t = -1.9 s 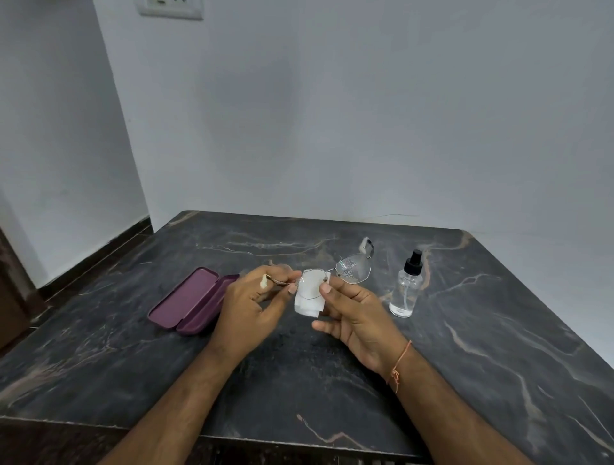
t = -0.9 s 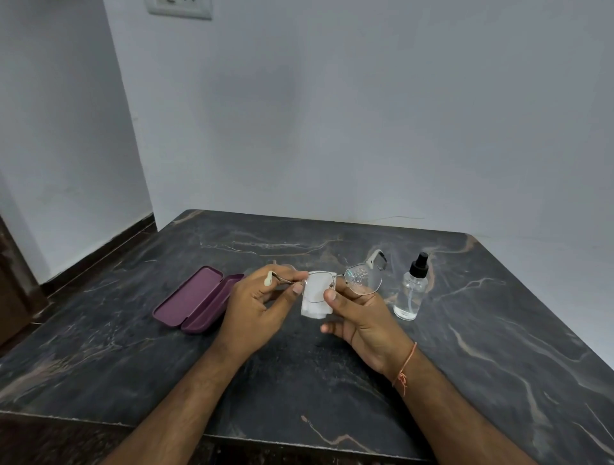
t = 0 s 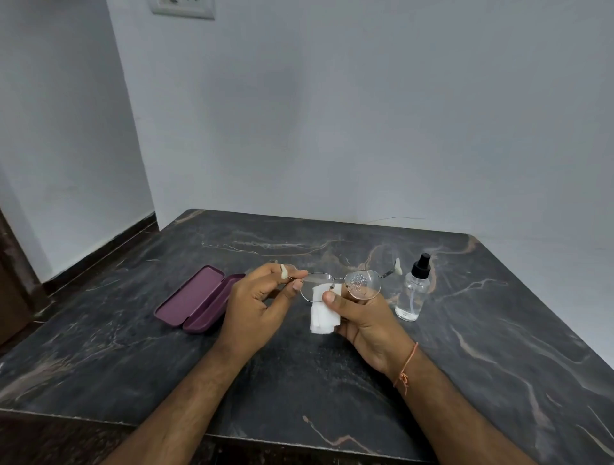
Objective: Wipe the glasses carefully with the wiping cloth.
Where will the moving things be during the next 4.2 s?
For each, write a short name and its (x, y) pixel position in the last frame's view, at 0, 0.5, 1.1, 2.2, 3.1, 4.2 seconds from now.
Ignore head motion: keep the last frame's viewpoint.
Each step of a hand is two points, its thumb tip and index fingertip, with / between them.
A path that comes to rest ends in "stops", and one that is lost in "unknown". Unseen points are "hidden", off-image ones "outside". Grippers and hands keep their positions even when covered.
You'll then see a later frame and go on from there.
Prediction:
white wiping cloth: (324, 310) (322, 308) (316, 298) (322, 306) (320, 312) (316, 298)

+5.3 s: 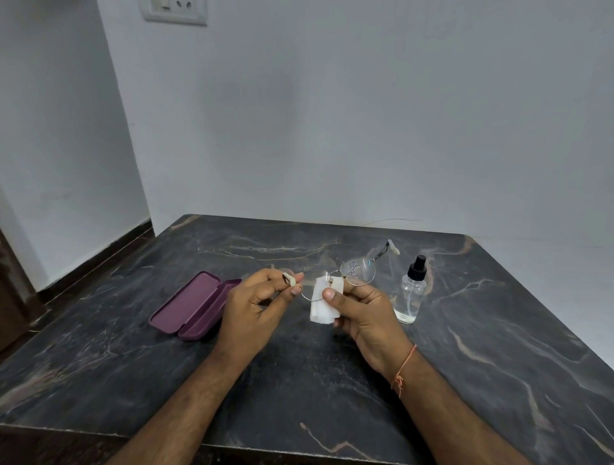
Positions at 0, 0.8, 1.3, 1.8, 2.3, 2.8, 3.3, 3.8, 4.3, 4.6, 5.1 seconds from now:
wire-frame eyeglasses: (335, 273) (334, 292) (336, 283) (335, 280) (336, 281) (332, 299) (336, 276) (335, 277) (334, 294) (334, 284) (334, 286)
white wiping cloth: (324, 300) (308, 309) (321, 312) (321, 295) (322, 295) (308, 315) (323, 297) (322, 297) (306, 308) (319, 313) (318, 315)
right hand: (326, 294)/(321, 283) (314, 306)/(305, 290) (321, 301)/(313, 291) (322, 297)/(319, 285) (321, 299)/(319, 285) (312, 309)/(303, 295) (324, 294)/(320, 283) (323, 297)/(318, 285) (313, 306)/(304, 293) (318, 301)/(311, 292) (318, 302)/(309, 292)

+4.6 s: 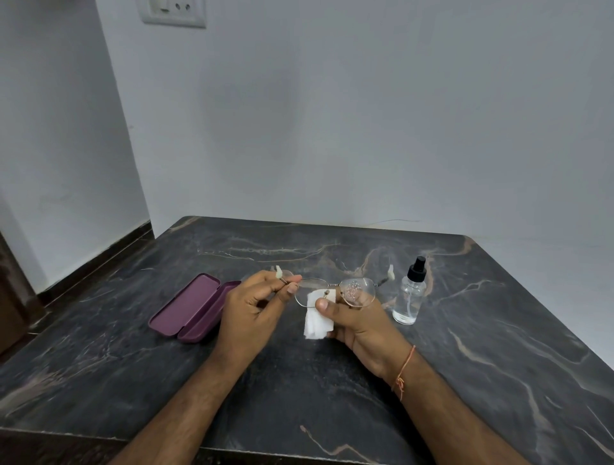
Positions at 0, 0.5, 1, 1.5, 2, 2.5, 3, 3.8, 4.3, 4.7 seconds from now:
wire-frame eyeglasses: (334, 286) (333, 288) (307, 277) (326, 297) (329, 299) (331, 299) (334, 299) (308, 272) (307, 272) (318, 276)
white wiping cloth: (319, 314) (318, 317) (318, 321) (321, 291) (316, 306) (318, 303) (315, 301) (336, 305) (336, 299) (338, 286)
left hand: (290, 285)/(295, 274) (289, 285)/(294, 273) (271, 273)/(274, 266) (298, 296)/(301, 286) (296, 297)/(299, 287) (300, 300)/(302, 289) (302, 299)/(304, 290) (271, 274)/(277, 263) (268, 271)/(272, 259) (276, 276)/(283, 265)
right hand: (318, 303)/(311, 294) (318, 304)/(309, 294) (315, 308)/(309, 307) (329, 295)/(327, 291) (321, 315)/(313, 310) (323, 308)/(313, 303) (321, 306)/(312, 304) (342, 293)/(332, 293) (343, 288)/(333, 290) (351, 278)/(334, 275)

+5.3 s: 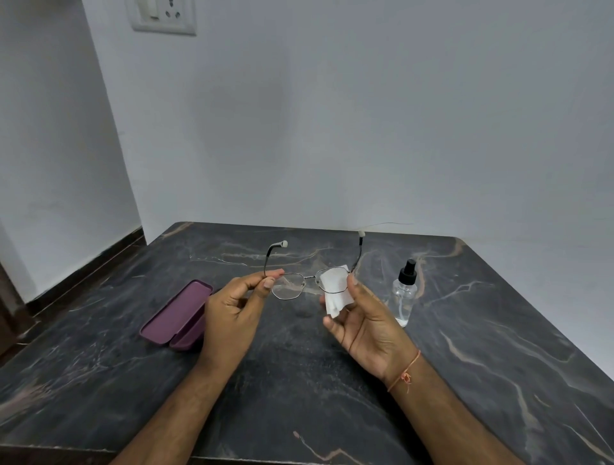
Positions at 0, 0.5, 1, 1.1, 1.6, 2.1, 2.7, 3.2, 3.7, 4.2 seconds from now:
white wiping cloth: (336, 290) (329, 287) (337, 298) (334, 293) (333, 302) (336, 307) (335, 300) (329, 296) (338, 299) (328, 297)
right hand: (343, 280)/(329, 278) (344, 282)/(322, 276) (338, 286)/(330, 284) (338, 285)/(330, 280) (335, 287)/(325, 287) (334, 285)/(322, 290) (336, 285)/(327, 285) stops

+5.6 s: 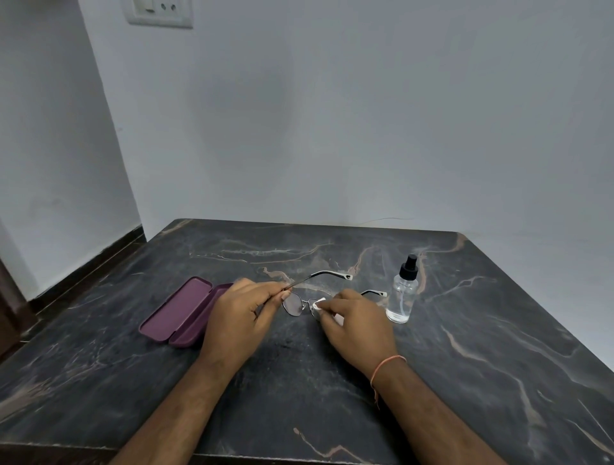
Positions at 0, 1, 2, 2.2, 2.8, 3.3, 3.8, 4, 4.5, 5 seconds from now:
right hand: (321, 307)/(314, 302) (320, 312)/(326, 324) (323, 300)/(319, 298) (318, 302)/(314, 300) (318, 310)/(319, 313) (318, 310)/(319, 316) (316, 310)/(316, 311) (319, 300)/(316, 295) stops

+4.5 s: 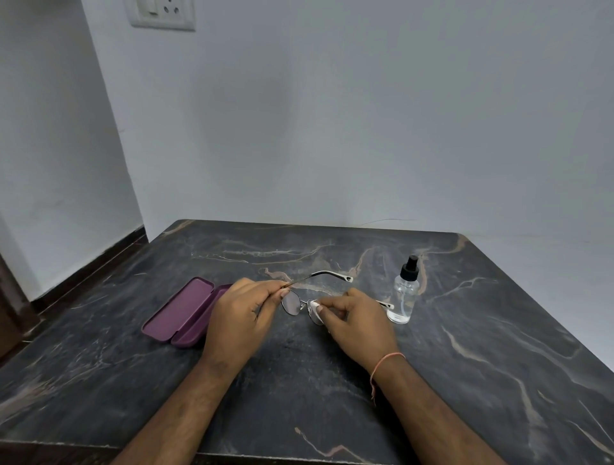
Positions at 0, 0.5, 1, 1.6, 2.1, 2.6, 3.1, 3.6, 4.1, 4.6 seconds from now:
wire-frame eyeglasses: (307, 303) (307, 303) (296, 293) (289, 277) (289, 279) (293, 283) (289, 279) (305, 276) (306, 282) (307, 283)
white wiping cloth: (317, 311) (320, 314) (316, 313) (329, 303) (319, 303) (311, 320) (340, 304) (349, 297) (357, 293) (364, 296)
left hand: (282, 290)/(284, 282) (282, 290)/(286, 283) (268, 283)/(272, 272) (252, 272)/(255, 260) (253, 271)/(254, 259) (258, 274)/(260, 263) (253, 273)/(257, 262) (271, 285)/(275, 269) (277, 294)/(283, 279) (279, 296)/(283, 282)
right hand: (317, 302)/(314, 298) (319, 301)/(316, 297) (316, 305)/(314, 307) (333, 295)/(328, 296) (326, 299)/(319, 301) (310, 313)/(310, 317) (343, 294)/(330, 288) (354, 286)/(340, 281) (365, 283)/(353, 275) (373, 281)/(354, 275)

